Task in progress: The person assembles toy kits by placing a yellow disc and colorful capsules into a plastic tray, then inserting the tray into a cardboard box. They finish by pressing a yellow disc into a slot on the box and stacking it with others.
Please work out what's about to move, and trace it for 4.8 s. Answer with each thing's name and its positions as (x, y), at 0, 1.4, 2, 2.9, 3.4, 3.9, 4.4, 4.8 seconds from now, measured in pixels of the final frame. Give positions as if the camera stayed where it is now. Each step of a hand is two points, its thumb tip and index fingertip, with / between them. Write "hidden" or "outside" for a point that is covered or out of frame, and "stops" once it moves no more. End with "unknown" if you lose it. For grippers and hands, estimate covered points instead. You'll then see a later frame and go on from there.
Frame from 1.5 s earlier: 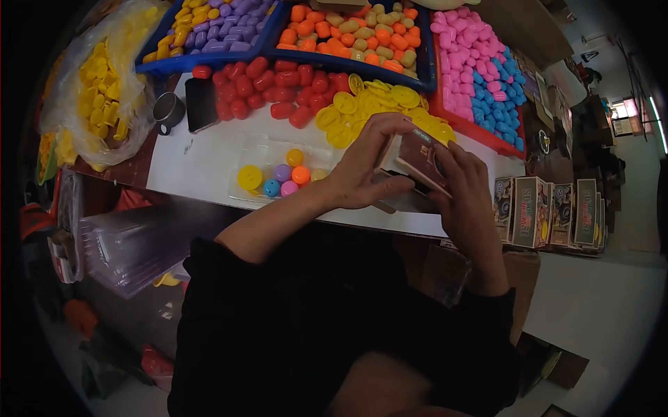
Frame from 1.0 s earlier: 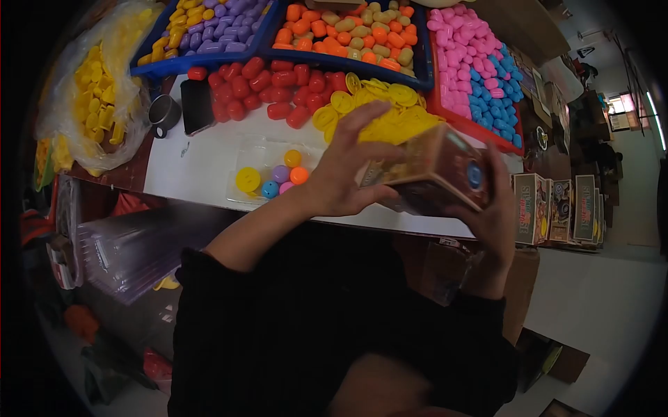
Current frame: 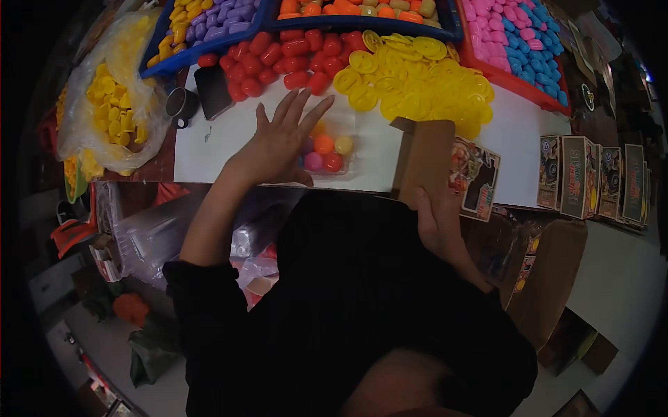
printed cardboard toy box: (449, 172) (381, 162) (392, 164) (374, 170) (374, 172) (378, 162) (373, 159) (378, 166)
yellow plastic disc: hidden hidden hidden hidden hidden (410, 132) (382, 174) (371, 181)
left hand: (310, 175)/(338, 102) (275, 155)/(279, 151) (348, 178)/(355, 176) (352, 133)/(373, 145) (297, 183)/(296, 166) (360, 203)/(373, 168) (360, 198)/(374, 136) (364, 186)/(367, 145)
right hand: (416, 190)/(417, 179) (342, 187)/(341, 175) (347, 193)/(346, 178) (378, 210)/(373, 166) (435, 107)/(443, 98) (419, 133)/(422, 122) (393, 185)/(396, 164) (384, 194)/(384, 174)

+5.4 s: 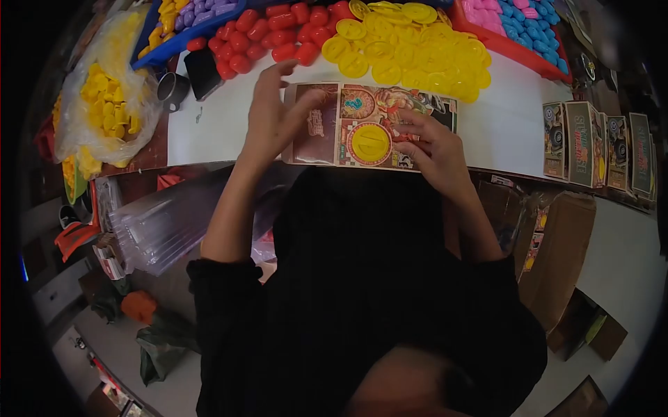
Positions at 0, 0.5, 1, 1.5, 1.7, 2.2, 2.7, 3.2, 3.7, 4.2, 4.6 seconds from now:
printed cardboard toy box: (372, 126) (461, 146) (449, 121) (450, 112) (449, 119) (562, 92) (611, 139) (609, 151) stops
yellow plastic disc: (369, 143) hidden hidden hidden hidden hidden (620, 131) stops
clear plastic tray: hidden hidden hidden hidden hidden hidden hidden (67, 246) (303, 116) (293, 112) (300, 119)
left hand: (327, 108)/(306, 69) (400, 55)/outside (404, 114)/(432, 75) (422, 149)/(448, 90) (426, 164)/(454, 98) (143, 235)/(129, 227) (147, 259)/(144, 257) (73, 280)/(77, 269) (138, 118)/(114, 122) (118, 114)/(109, 114) (259, 128)/(260, 119)
right hand: (392, 150)/(392, 120) (494, 168)/(518, 144) (483, 146)/(498, 111) (442, 168)/(458, 101) (434, 175)/(465, 95) (554, 150)/(608, 136) (593, 162)/(609, 144) (544, 105)/(572, 89) (354, 158)/(344, 149) (333, 59)/(317, 51) (315, 59)/(300, 48)

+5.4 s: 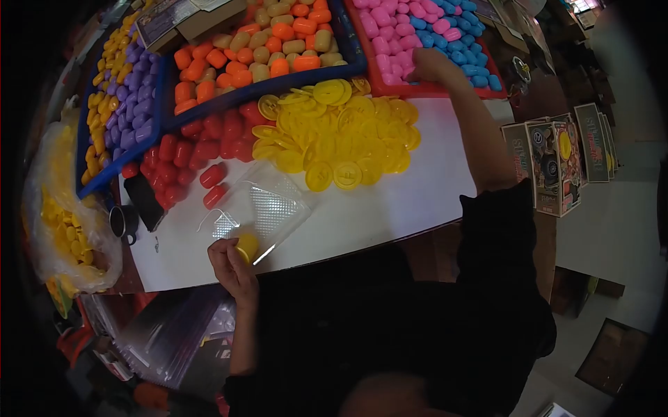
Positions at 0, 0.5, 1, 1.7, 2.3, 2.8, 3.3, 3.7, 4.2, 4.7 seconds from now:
clear plastic tray: (256, 214) (256, 214) (265, 226) (276, 218) stops
purple capsule: hidden hidden hidden hidden hidden hidden (253, 210) (238, 238) stops
yellow capsule: hidden hidden hidden hidden hidden hidden (236, 210) (259, 197) (276, 208) (245, 220)
tan capsule: hidden hidden hidden hidden hidden hidden (273, 95) (287, 224) (257, 235) (257, 235)
orange capsule: hidden hidden hidden hidden hidden (263, 57) (308, 79) (306, 217) (311, 213) (275, 232)
left hand: (230, 249)/(235, 242) (229, 247)/(235, 243) (234, 252)/(238, 247) (192, 224)/(171, 209) (115, 135)/(113, 126) (95, 122)/(96, 122) (254, 219)/(258, 197) (268, 207)/(269, 195) (272, 213)/(271, 199) (221, 206)/(216, 201)
right hand: (410, 75)/(413, 62) (464, 51)/(469, 51) (433, 40)/(438, 31) (299, 267)/(262, 232) (322, 88)/(317, 56) (255, 73)/(256, 54) (274, 111)/(285, 79) (301, 231)/(292, 209) (311, 238)/(314, 203) (207, 33)/outside

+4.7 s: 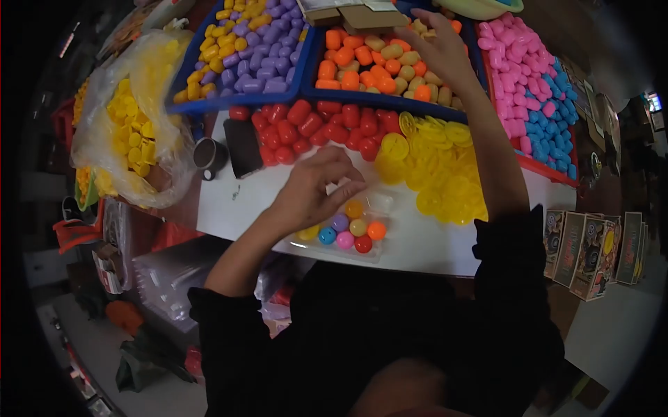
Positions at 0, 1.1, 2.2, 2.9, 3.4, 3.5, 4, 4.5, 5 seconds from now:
clear plastic tray: (342, 222) (342, 222) (342, 222) (342, 222) (350, 230) (349, 229) (361, 251) (337, 238) (355, 242)
yellow round plastic cup piece: (307, 231) (307, 231) (307, 231) (307, 231) hidden hidden hidden (330, 246) (354, 254)
pink capsule: (344, 240) (344, 240) (344, 240) (344, 240) (345, 241) (345, 240) (373, 259) (361, 257) hidden
blue capsule: (327, 236) (327, 236) (327, 236) (327, 236) hidden hidden hidden (350, 255) hidden
purple capsule: (339, 222) (339, 222) (339, 222) (339, 222) (342, 224) (341, 224) (368, 245) (360, 240) hidden
yellow capsule: (354, 208) (354, 208) (354, 208) (354, 208) (356, 211) (354, 210) (379, 231) hidden hidden
tan capsule: (358, 226) (358, 226) (358, 226) (358, 226) (359, 227) (358, 227) (384, 246) hidden hidden
printed cardboard toy box: hidden (496, 238) (470, 252) (487, 271) (464, 268) (455, 265) (432, 260) (412, 258) (412, 256)
left hand: (361, 189)/(358, 183) (461, 258)/(487, 199) (454, 282)/(468, 265) (440, 282)/(457, 285) (330, 254)/(371, 195) (321, 250)/(364, 193) (350, 269)/(393, 213) (319, 247)/(317, 233) (347, 255)/(355, 250)
right hand: (393, 37)/(415, 16) (504, 246)/(540, 216) (463, 283)/(495, 235) (521, 291)/(546, 281) (442, 283)/(439, 278) (428, 279)/(422, 279) (401, 276)/(394, 274) (373, 276)/(371, 274) (370, 279)/(368, 269)

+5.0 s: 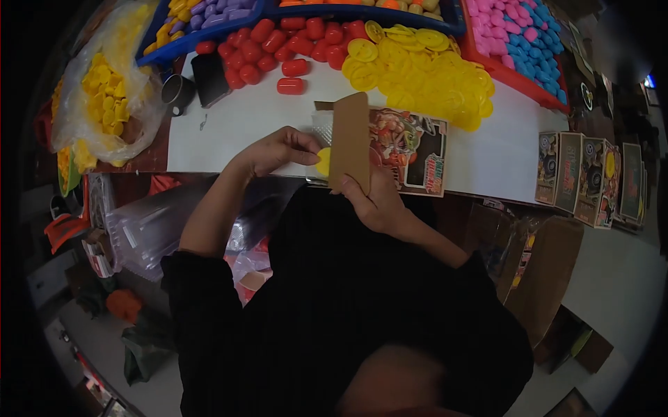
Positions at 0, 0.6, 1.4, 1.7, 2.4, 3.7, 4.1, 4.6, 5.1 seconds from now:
printed cardboard toy box: (388, 149) (377, 156) (386, 141) (386, 137) (385, 135) (386, 143) (401, 167) (387, 150) (395, 159)
yellow plastic disc: hidden hidden (408, 140) (400, 151) (388, 151) (381, 155) (400, 179) (386, 164) (399, 170)
left hand: (316, 163)/(326, 158) (296, 118)/(305, 107) (364, 179)/(380, 148) (362, 176)/(378, 143) (365, 175)/(373, 116) (336, 131)/(320, 101) (360, 127)/(345, 64) (330, 132)/(314, 117) (338, 141)/(329, 120)
right hand: (341, 178)/(338, 169) (419, 133)/(425, 113) (410, 155)/(413, 124) (405, 171)/(403, 135) (393, 165)/(399, 143) (405, 153)/(400, 132) (390, 198)/(417, 169) (383, 193)/(404, 158) (372, 211)/(398, 169)

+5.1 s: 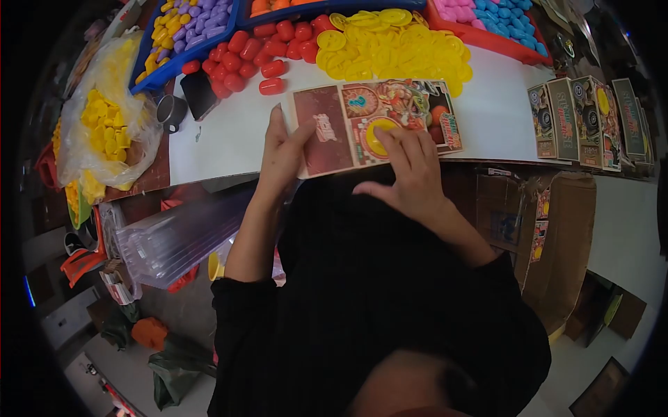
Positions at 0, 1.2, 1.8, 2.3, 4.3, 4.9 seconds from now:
printed cardboard toy box: (376, 125) (375, 118) (456, 121) (615, 118) (633, 124) (633, 124)
clear plastic tray: hidden hidden hidden hidden (114, 156) (322, 125)
left hand: (317, 119)/(307, 103) (355, 154)/(371, 91) (308, 155)/(295, 133) (128, 196)/(115, 192) (122, 261)/(131, 258) (125, 127)/(112, 136)
right hand: (364, 182)/(380, 134) (391, 166)/(394, 105) (486, 141)/(504, 82) (625, 173)/(644, 161) (446, 96)/(447, 67) (338, 172)/(320, 151)

